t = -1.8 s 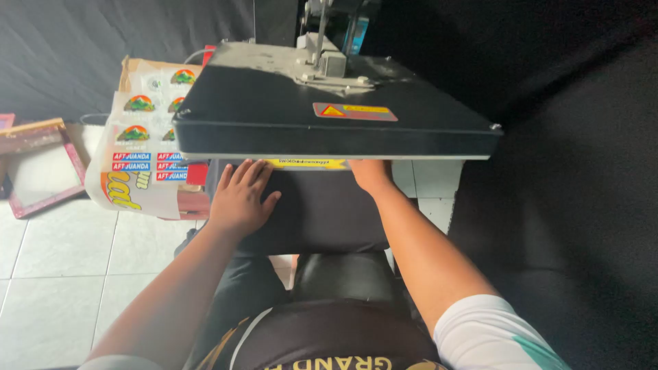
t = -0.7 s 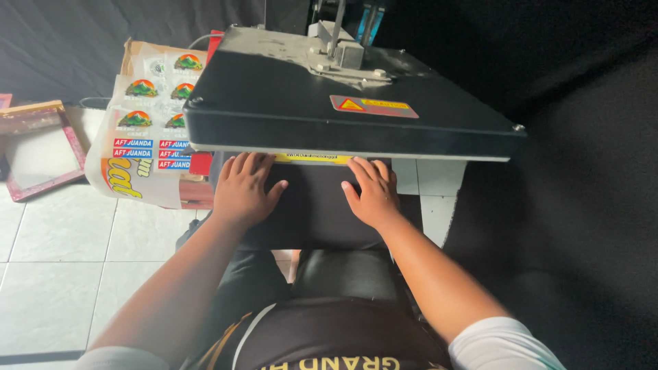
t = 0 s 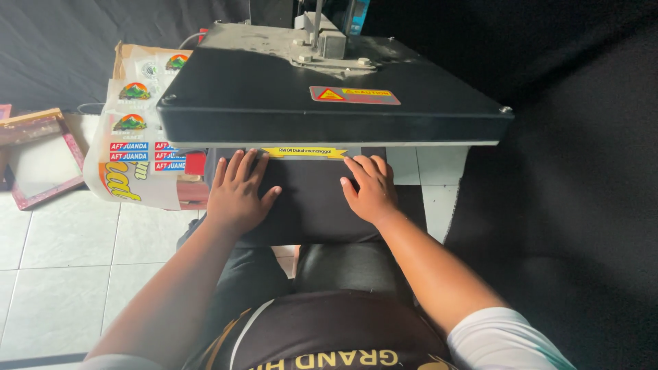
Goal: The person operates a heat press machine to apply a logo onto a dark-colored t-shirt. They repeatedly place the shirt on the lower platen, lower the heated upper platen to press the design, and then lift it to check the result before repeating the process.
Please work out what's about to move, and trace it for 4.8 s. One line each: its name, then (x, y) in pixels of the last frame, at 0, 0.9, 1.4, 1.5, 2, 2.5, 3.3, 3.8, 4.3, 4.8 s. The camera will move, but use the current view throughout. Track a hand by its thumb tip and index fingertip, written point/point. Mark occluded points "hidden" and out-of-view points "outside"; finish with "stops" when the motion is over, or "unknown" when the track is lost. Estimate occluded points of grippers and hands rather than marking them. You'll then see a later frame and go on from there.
heat press upper platen with handle: (327, 84) (327, 84) (327, 84) (327, 84) (327, 84) (327, 84) (329, 80) (318, 107) (308, 136) (308, 141)
left hand: (280, 190)/(265, 157) (276, 191)/(258, 156) (274, 191)/(256, 157) (287, 200)/(273, 163) (283, 214)/(276, 177) (279, 217)/(272, 181) (182, 69)/(156, 114) (198, 133)/(176, 173) (216, 206)/(205, 231) (218, 216)/(206, 204)
right hand: (343, 179)/(346, 160) (343, 179)/(348, 161) (342, 179)/(346, 160) (328, 189)/(328, 166) (332, 203)/(330, 172) (336, 206)/(335, 175) (501, 87)/(493, 90) (459, 134)/(462, 159) (405, 205)/(414, 213) (409, 204)/(412, 180)

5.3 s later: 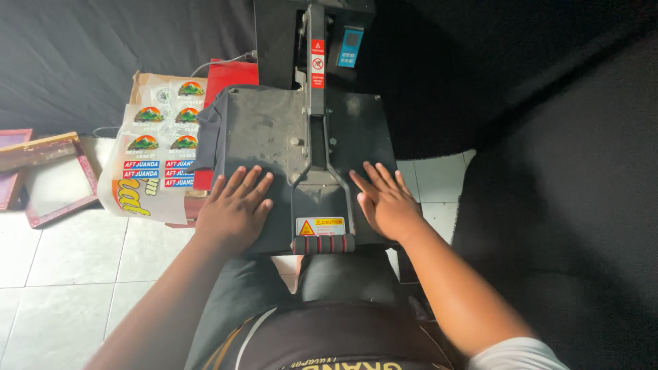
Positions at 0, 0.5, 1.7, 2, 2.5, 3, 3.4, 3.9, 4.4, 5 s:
left hand: (268, 203)/(270, 176) (256, 200)/(228, 176) (288, 214)/(276, 179) (276, 219)/(249, 188) (316, 250)/(315, 206) (274, 228)/(253, 198) (260, 209)/(241, 181) (290, 213)/(271, 178) (291, 218)/(279, 171) (290, 218)/(275, 172)
right hand: (361, 196)/(350, 172) (380, 192)/(395, 170) (341, 217)/(350, 184) (365, 217)/(372, 186) (329, 241)/(318, 210) (369, 225)/(374, 195) (379, 206)/(381, 179) (355, 212)/(354, 179) (355, 212)/(362, 172) (356, 212)/(367, 173)

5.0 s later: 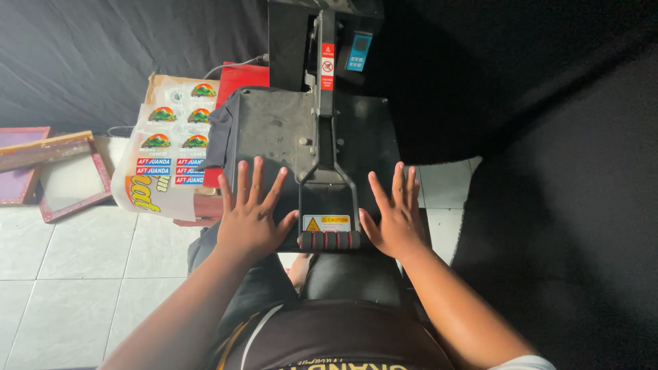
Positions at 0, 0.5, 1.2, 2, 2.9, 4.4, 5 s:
left hand: (296, 215)/(283, 169) (298, 215)/(284, 174) (298, 214)/(285, 178) (298, 224)/(286, 186) (295, 217)/(279, 178) (344, 255)/(329, 236) (349, 258)/(332, 235)
right hand: (361, 211)/(372, 172) (360, 214)/(358, 180) (303, 261)/(311, 224) (315, 248)/(324, 236) (317, 249)/(329, 237) (360, 222)/(361, 186) (365, 221)/(364, 188)

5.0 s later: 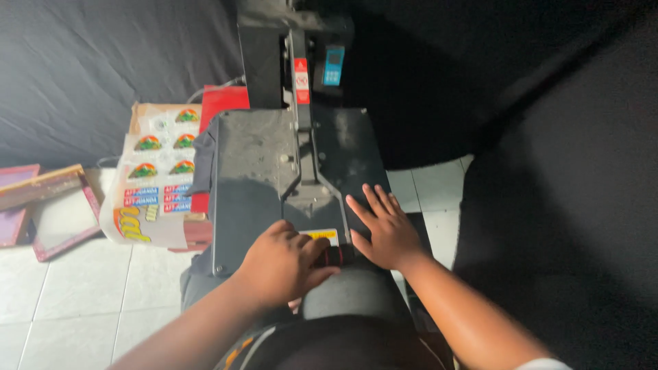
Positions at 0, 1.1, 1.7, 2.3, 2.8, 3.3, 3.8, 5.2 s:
heat press upper platen with handle: (300, 183) (302, 184) (306, 174) (301, 147) (305, 126) stops
dark t-shirt: (204, 158) (204, 158) (204, 158) (204, 158) (204, 158) (302, 228) (304, 232) (302, 234)
left hand: (337, 272)/(318, 250) (214, 264)/(226, 232) (189, 229)/(219, 197) (177, 173)/(173, 162) (273, 228)/(259, 199) (273, 225)/(256, 196) (274, 242)/(258, 211) (274, 244)/(252, 214)
right hand: (353, 232)/(348, 199) (405, 240)/(397, 241) (434, 197)/(414, 205) (459, 144)/(424, 135) (345, 215)/(347, 189) (347, 219)/(343, 190) (352, 230)/(346, 205) (352, 232)/(346, 209)

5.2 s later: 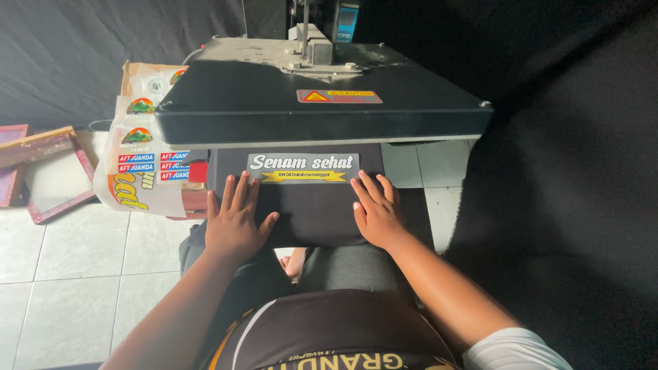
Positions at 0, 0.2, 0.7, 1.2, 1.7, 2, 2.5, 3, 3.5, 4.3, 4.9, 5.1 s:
heat press upper platen with handle: (317, 87) (317, 87) (317, 87) (317, 87) (317, 87) (317, 87) (317, 87) (327, 92) (320, 128) (308, 152) stops
dark t-shirt: (308, 206) (308, 206) (308, 206) (308, 206) (307, 208) (204, 122) stops
left hand: (278, 214)/(255, 183) (277, 215)/(255, 182) (277, 215)/(254, 182) (283, 231)/(280, 199) (259, 201)/(235, 170) (260, 200)/(234, 169) (171, 160)/(171, 175) (182, 109)/(175, 127) (197, 159)/(181, 194) (223, 226)/(215, 246) (272, 195)/(253, 168) (282, 196)/(249, 157)
right hand: (358, 204)/(354, 181) (357, 205)/(353, 180) (358, 204)/(354, 179) (336, 235)/(326, 208) (364, 188)/(369, 163) (369, 183)/(371, 161) (446, 149)/(444, 158) (486, 96)/(475, 133) (451, 159)/(453, 175) (403, 213)/(413, 220) (361, 185)/(363, 156) (366, 182)/(378, 142)

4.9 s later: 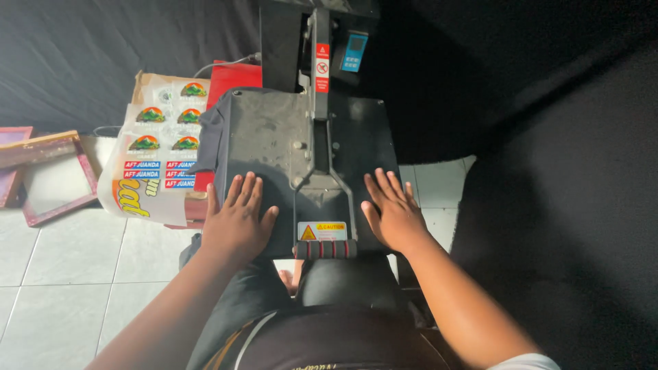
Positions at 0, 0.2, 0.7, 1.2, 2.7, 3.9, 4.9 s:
left hand: (276, 210)/(258, 183) (286, 211)/(255, 172) (293, 217)/(271, 181) (294, 220)/(279, 182) (290, 221)/(280, 181) (289, 210)/(276, 177) (285, 234)/(270, 198)
right hand: (363, 204)/(366, 177) (369, 202)/(382, 164) (357, 210)/(362, 178) (357, 217)/(354, 184) (357, 218)/(358, 181) (313, 257)/(323, 246) (315, 253)/(330, 249)

